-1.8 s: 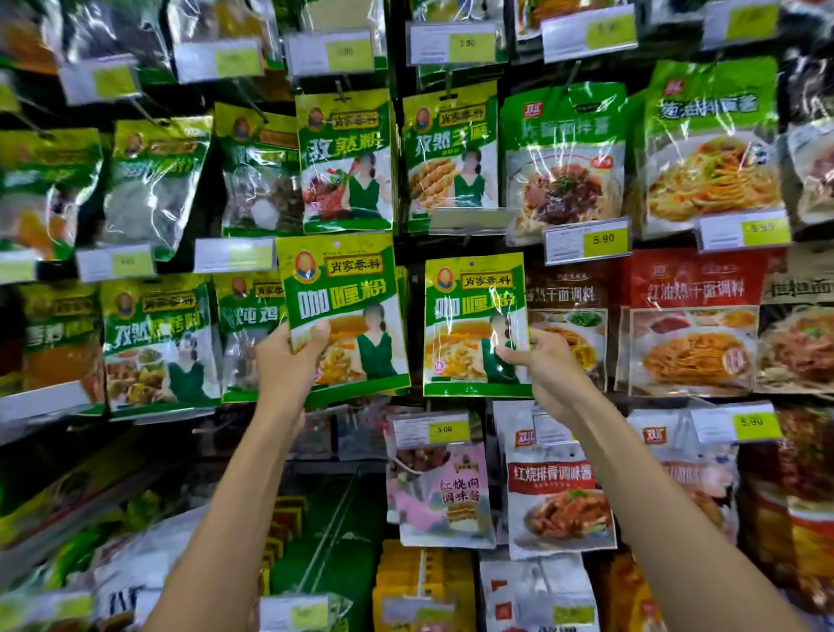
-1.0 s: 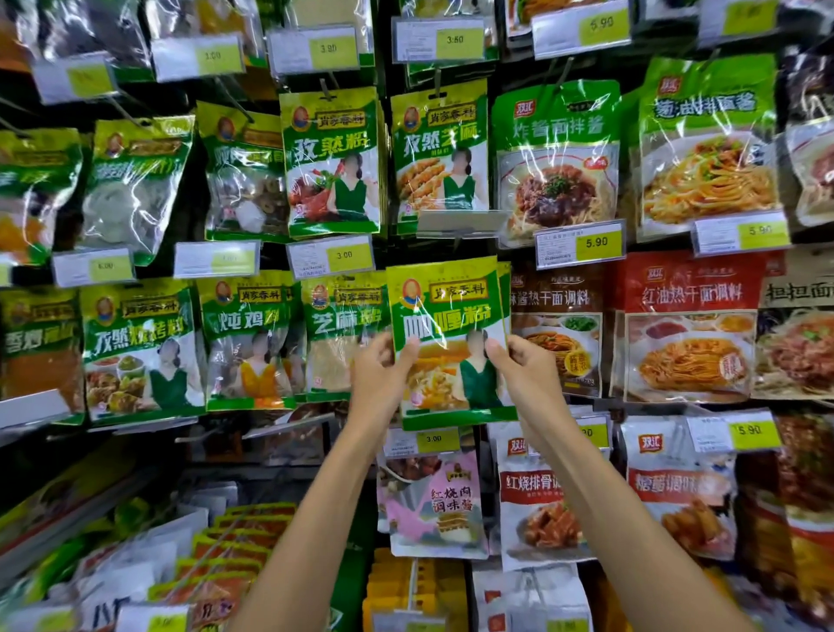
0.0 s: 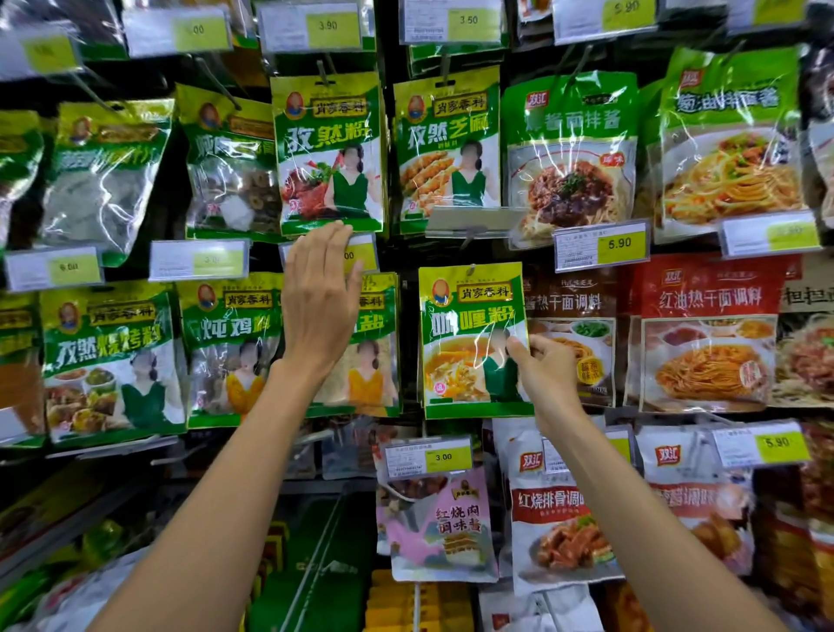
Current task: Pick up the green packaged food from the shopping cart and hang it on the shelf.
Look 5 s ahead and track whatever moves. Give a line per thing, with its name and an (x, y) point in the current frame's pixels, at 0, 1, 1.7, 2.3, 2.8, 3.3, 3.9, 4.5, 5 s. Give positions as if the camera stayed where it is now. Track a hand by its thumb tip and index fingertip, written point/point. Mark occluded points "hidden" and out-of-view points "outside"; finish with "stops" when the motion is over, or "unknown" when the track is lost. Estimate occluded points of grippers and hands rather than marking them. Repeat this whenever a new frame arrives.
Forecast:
green curry powder packet: (474, 340) (499, 327) (499, 327) (499, 327) (499, 327) (499, 327) (499, 327) (499, 327) hidden
green curry powder packet: hidden hidden outside outside outside hidden outside (554, 413) (483, 340)
green curry powder packet: hidden hidden outside outside outside outside outside (394, 370) (326, 348)
left hand: (356, 258)/(340, 229) (574, 424)/(564, 407) outside outside outside outside outside (368, 391)/(367, 388) (294, 362)/(300, 364)
right hand: (511, 335)/(515, 362) (734, 468)/(711, 493) unknown

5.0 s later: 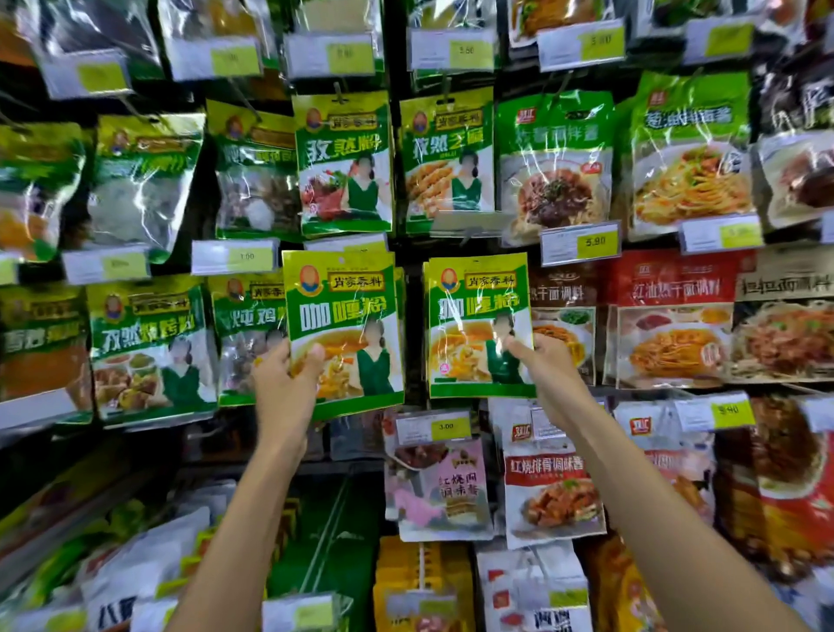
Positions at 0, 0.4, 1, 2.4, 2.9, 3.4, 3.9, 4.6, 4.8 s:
green curry powder packet: (480, 326) (475, 327) (513, 297) hidden hidden hidden hidden hidden hidden
green curry powder packet: (343, 334) (355, 315) (454, 331) (474, 329) (467, 323) (458, 330) stops
left hand: (320, 343)/(326, 344) (336, 322)/(324, 317) (411, 315)/(397, 303) (367, 255)/(354, 230) (367, 255)/(355, 229) (404, 292)/(398, 263) outside outside outside
right hand: (503, 334)/(500, 351) (500, 339)/(492, 346) (480, 321)/(491, 346) (491, 331)/(503, 348) (480, 314)/(489, 344) (544, 357)/(545, 355) outside outside outside

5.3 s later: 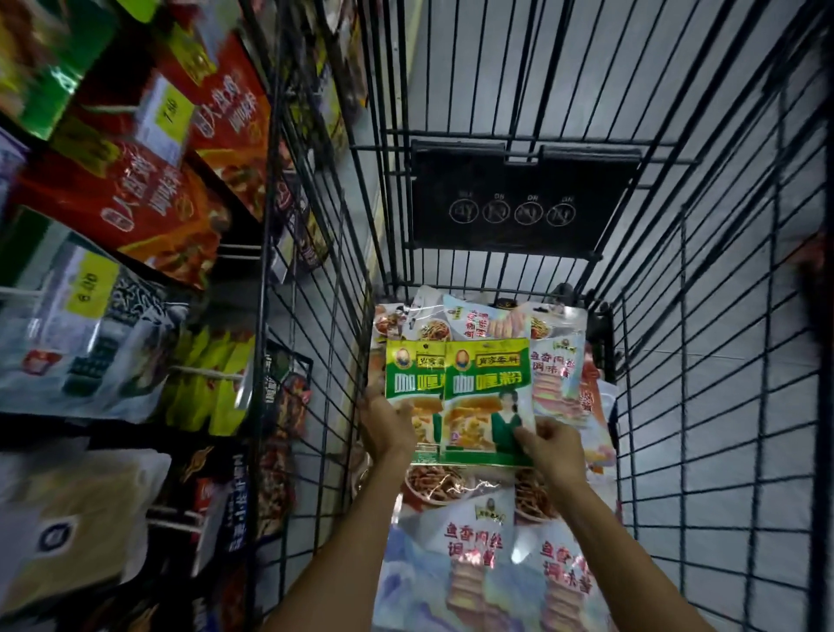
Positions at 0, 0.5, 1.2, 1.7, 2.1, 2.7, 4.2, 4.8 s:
green curry powder packet: (486, 401) (512, 403) hidden hidden hidden hidden hidden hidden
right hand: (513, 429)/(514, 437) (537, 434)/(533, 422) unknown

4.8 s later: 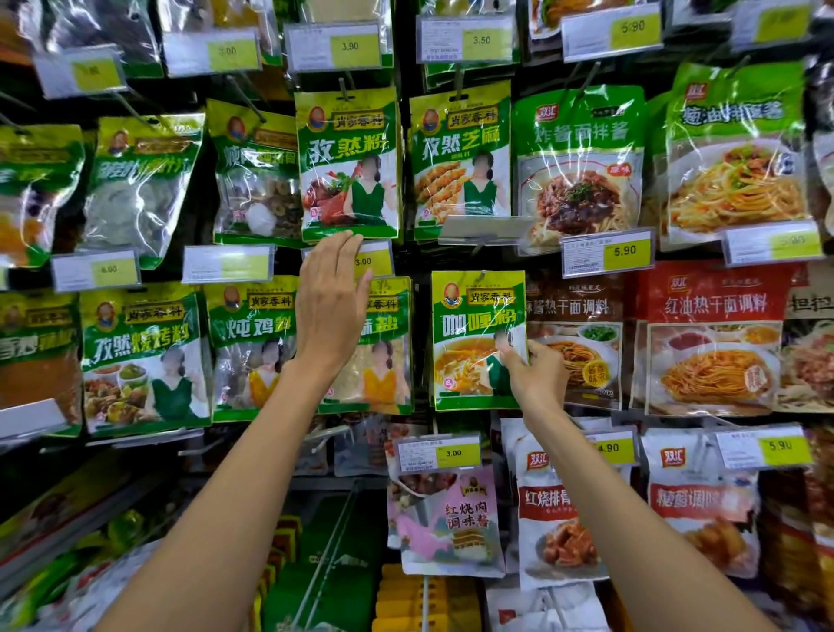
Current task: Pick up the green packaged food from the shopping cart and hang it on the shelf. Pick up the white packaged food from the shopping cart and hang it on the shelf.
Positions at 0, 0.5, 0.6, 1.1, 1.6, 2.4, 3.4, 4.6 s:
white and blue sauce packet: outside outside outside outside outside outside outside (712, 582)
left hand: (367, 269)/(352, 238) (377, 293)/(370, 260) (412, 322)/(409, 293) outside outside outside outside (716, 608)/(657, 601)
right hand: (502, 333)/(518, 368) (552, 372)/(551, 368) (584, 393)/(577, 389) outside unknown

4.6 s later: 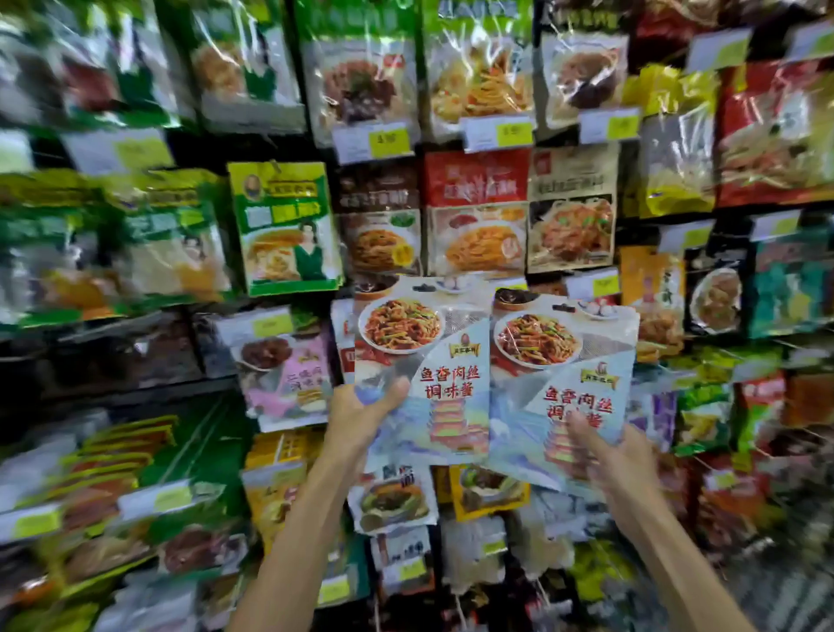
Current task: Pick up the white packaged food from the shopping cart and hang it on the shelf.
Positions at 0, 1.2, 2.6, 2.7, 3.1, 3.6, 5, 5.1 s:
white and blue sauce packet: (560, 388) (169, 416) hidden hidden hidden hidden hidden hidden
white and blue sauce packet: (422, 371) (40, 457) (182, 407) (185, 407) (185, 392) (207, 372) hidden hidden
left hand: (412, 381)/(397, 392) outside (152, 418)/(159, 416) (155, 416)/(161, 412) (155, 390)/(156, 403) (178, 373)/(174, 396) outside outside
right hand: (567, 415)/(560, 421) (167, 426)/(177, 432) (239, 346)/(247, 326) (242, 340)/(250, 316) (245, 335)/(258, 306) (249, 335)/(260, 307) outside outside

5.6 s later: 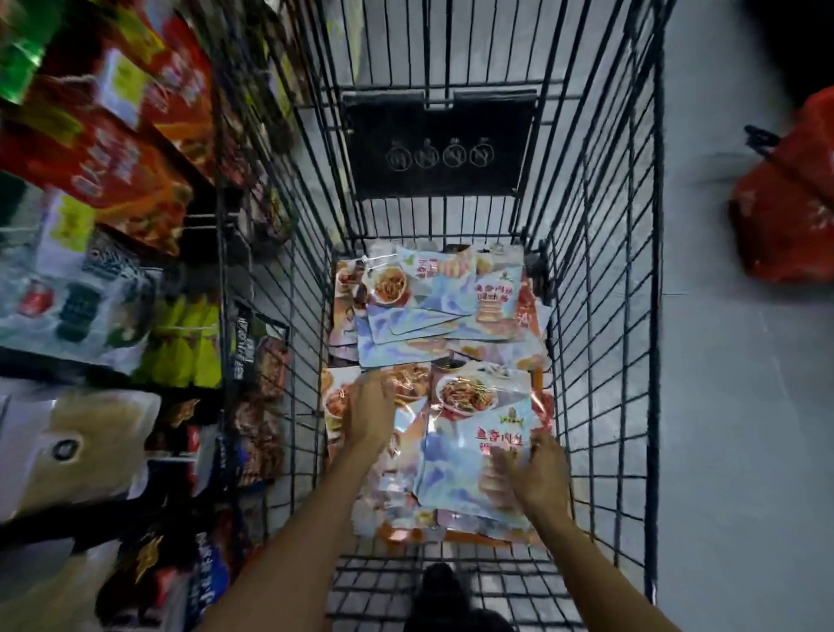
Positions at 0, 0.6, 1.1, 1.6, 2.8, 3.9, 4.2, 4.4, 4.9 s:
white and blue sauce packet: (476, 440) (475, 432) (477, 433) (483, 442) (482, 420) hidden hidden hidden hidden
white and blue sauce packet: (420, 281) (421, 279) (435, 278) (377, 321) (329, 420) hidden hidden hidden hidden
left hand: (384, 378)/(387, 380) (380, 290)/(363, 296) (403, 282)/(376, 291) (361, 312)/(354, 310) (326, 408)/(312, 402) unknown
right hand: (504, 444)/(511, 450) (497, 421)/(506, 418) (497, 422)/(508, 420) (500, 441)/(509, 439) (497, 417)/(502, 430) unknown

